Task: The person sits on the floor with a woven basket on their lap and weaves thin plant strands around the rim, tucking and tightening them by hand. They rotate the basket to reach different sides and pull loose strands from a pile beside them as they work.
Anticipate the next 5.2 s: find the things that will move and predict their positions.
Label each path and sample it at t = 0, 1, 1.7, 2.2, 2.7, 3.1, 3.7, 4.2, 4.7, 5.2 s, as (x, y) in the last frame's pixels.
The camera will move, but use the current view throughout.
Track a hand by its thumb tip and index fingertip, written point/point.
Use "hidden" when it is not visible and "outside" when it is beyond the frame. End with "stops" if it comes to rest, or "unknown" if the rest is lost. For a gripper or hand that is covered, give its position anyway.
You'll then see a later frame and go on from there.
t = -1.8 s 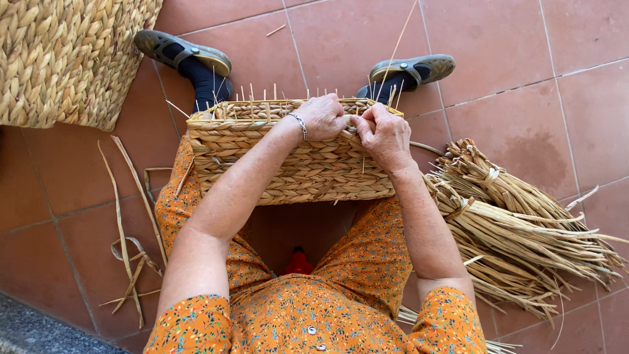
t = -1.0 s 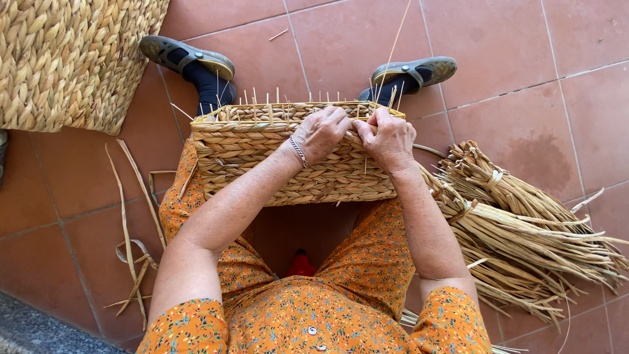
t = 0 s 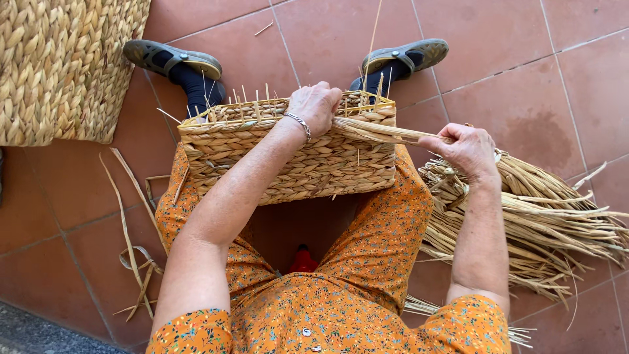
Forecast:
dried plant weaving strands: (388, 133) (386, 129) (359, 119) (357, 112) (361, 126) (378, 128) (377, 125) (392, 112) (374, 112) (397, 116)
left hand: (330, 109)/(333, 108) (329, 110)/(333, 103) (346, 134)/(342, 122) (337, 121)/(338, 118) (344, 106)/(338, 103) (341, 111)/(339, 105) (348, 108)/(350, 104) (354, 131)/(357, 119) (353, 117)/(351, 112) (348, 110)/(345, 106)
right hand: (425, 141)/(441, 143) (406, 155)/(411, 142) (363, 108)/(366, 103) (353, 109)/(372, 107) (366, 122)/(375, 127) (402, 127)/(416, 139) (394, 143)/(404, 135) (406, 106)/(410, 103) (380, 115)/(390, 109) (363, 114)/(378, 116)

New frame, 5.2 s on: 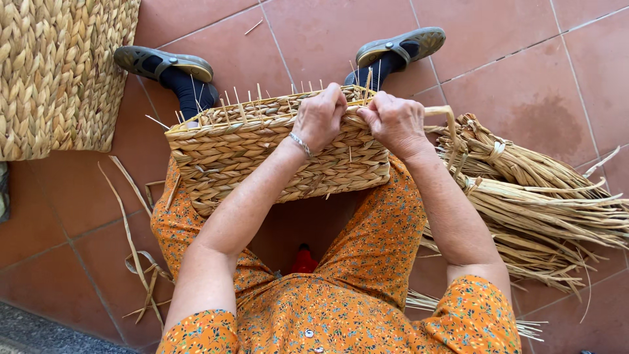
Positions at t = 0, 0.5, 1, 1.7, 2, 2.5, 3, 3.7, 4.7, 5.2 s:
dried plant weaving strands: (393, 110) (365, 121) (427, 122) (385, 109) (384, 105) (421, 99) (371, 118) (384, 130) (370, 106) (368, 115)
left hand: (343, 106)/(340, 102) (345, 100)/(341, 95) (341, 101)/(336, 70) (348, 111)/(366, 100) (364, 110)/(357, 101) (347, 113)/(348, 110) (354, 103)/(349, 103) (353, 101)/(350, 102) (360, 111)/(368, 87) (348, 102)/(364, 96)
right hand: (358, 110)/(374, 111) (373, 118)/(382, 121) (462, 123)/(477, 117) (396, 104)/(402, 100) (391, 84)/(396, 81) (362, 100)/(380, 100) (378, 114)/(389, 115) (414, 158)/(420, 151) (379, 122)/(377, 110) (375, 131)/(373, 117)

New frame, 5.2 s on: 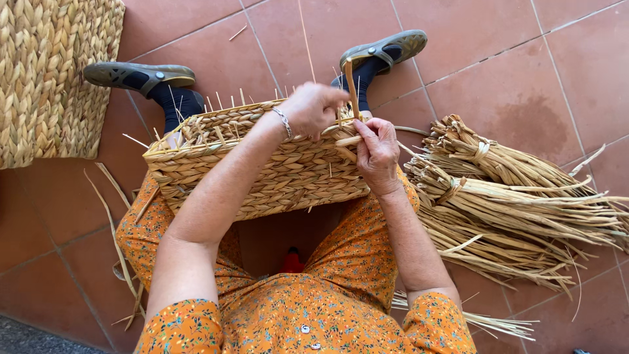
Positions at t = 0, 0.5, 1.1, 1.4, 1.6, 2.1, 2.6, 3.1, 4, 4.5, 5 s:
dried plant weaving strands: (352, 118) (338, 137) (337, 140) (344, 144) (341, 134) (343, 141) (281, 86) (342, 124) (357, 132) (361, 133) (340, 113)
left hand: (332, 105)/(348, 99) (317, 92)/(319, 90) (351, 122)/(351, 125) (322, 103)/(316, 100) (303, 80)/(299, 74) (329, 127)/(335, 123) (334, 104)/(336, 97) (345, 123)/(348, 119) (351, 132)/(361, 123) (354, 129)/(359, 121) (309, 113)/(306, 108)
right hand: (359, 134)/(357, 120) (357, 140)/(353, 121) (355, 144)/(351, 124) (358, 140)/(363, 131) (367, 141)/(360, 133) (355, 140)/(360, 140) (349, 143)/(361, 129) (369, 132)/(363, 125) (363, 131)/(360, 123) (363, 133)/(360, 123) (369, 129)/(371, 127)

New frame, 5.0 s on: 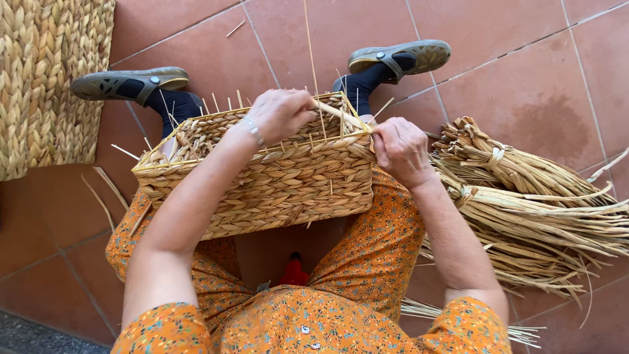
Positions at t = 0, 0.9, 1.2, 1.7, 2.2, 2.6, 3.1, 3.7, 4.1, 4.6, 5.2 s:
small rectangular woven basket: (258, 167) (256, 167) (259, 165) (271, 163) (274, 161) (271, 160) (255, 160) stops
dried plant weaving strands: (344, 116) (336, 104) (340, 116) (374, 117) (389, 111) (435, 109) (416, 108) (422, 101) (427, 124) (391, 118) (365, 117)
left hand: (311, 116)/(308, 111) (242, 143)/(237, 146) (242, 145)/(236, 147) (251, 134)/(245, 138) (254, 128)/(249, 131) (250, 125)/(246, 122) (312, 133)/(302, 110) (345, 123)/(329, 121) (324, 113)/(318, 96) (348, 118)/(349, 114) (354, 111)/(347, 120)
right hand: (375, 133)/(377, 132) (379, 135)/(375, 125) (387, 125)/(392, 125) (386, 123)/(392, 118) (395, 120)/(406, 118) (487, 121)/(499, 114) (367, 109)/(365, 107) (364, 112)/(377, 111) (371, 126)/(382, 128) (375, 145)/(377, 131) (364, 111)/(365, 114)

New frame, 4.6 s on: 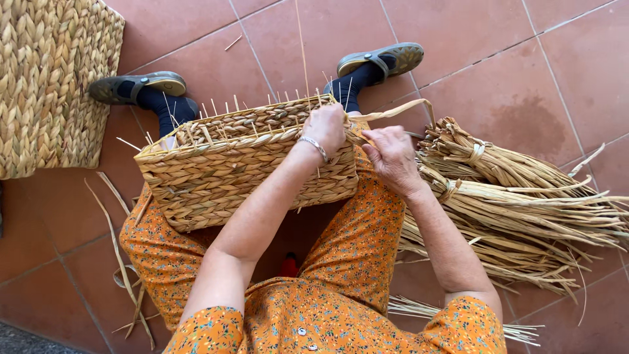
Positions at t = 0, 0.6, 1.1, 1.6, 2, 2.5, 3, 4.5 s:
small rectangular woven basket: (249, 162) (250, 164) (248, 163) (304, 180) (290, 186) (292, 188) (290, 190) (301, 177)
dried plant weaving strands: (378, 120) (354, 121) (345, 134) (264, 203) (257, 207) (281, 204) (287, 203) (278, 213)
left hand: (338, 122)/(340, 120) (343, 116)/(338, 124) (328, 116)/(319, 127) (236, 174)/(234, 177) (226, 183)/(216, 179) (244, 185)/(240, 165) (265, 187)/(254, 171) (269, 168)/(260, 162)
right hand: (364, 145)/(365, 131) (353, 115)/(355, 118) (348, 136)/(351, 143) (286, 217)/(281, 205) (278, 209)/(276, 201) (292, 183)/(298, 177) (283, 172)/(288, 168) (287, 224)/(295, 221)

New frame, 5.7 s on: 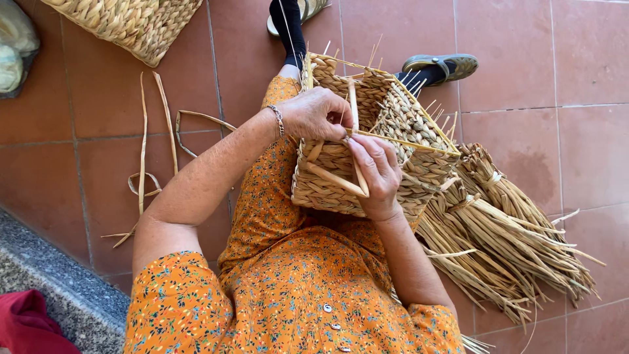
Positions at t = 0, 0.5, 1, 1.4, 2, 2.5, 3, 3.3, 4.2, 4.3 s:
dried plant weaving strands: (349, 172) (349, 171) (352, 170) (344, 156) (332, 102) (371, 123) (414, 137) (410, 146) (381, 155) (378, 156)
left hand: (342, 134)/(345, 129) (328, 116)/(354, 110) (344, 131)/(358, 131) (342, 119)/(343, 117) (338, 27)/(334, 19) (355, 137)/(344, 136) (378, 148)/(378, 142) (393, 120)/(392, 132) (341, 146)/(336, 138) (345, 146)/(340, 138)
right hand: (353, 154)/(354, 139) (349, 156)/(353, 145) (354, 150)/(356, 140) (350, 153)/(357, 146) (339, 159)/(341, 150) (338, 157)/(339, 150) (346, 160)/(347, 158) (385, 159)/(392, 151) (391, 161)/(396, 161) (395, 164)/(400, 163)

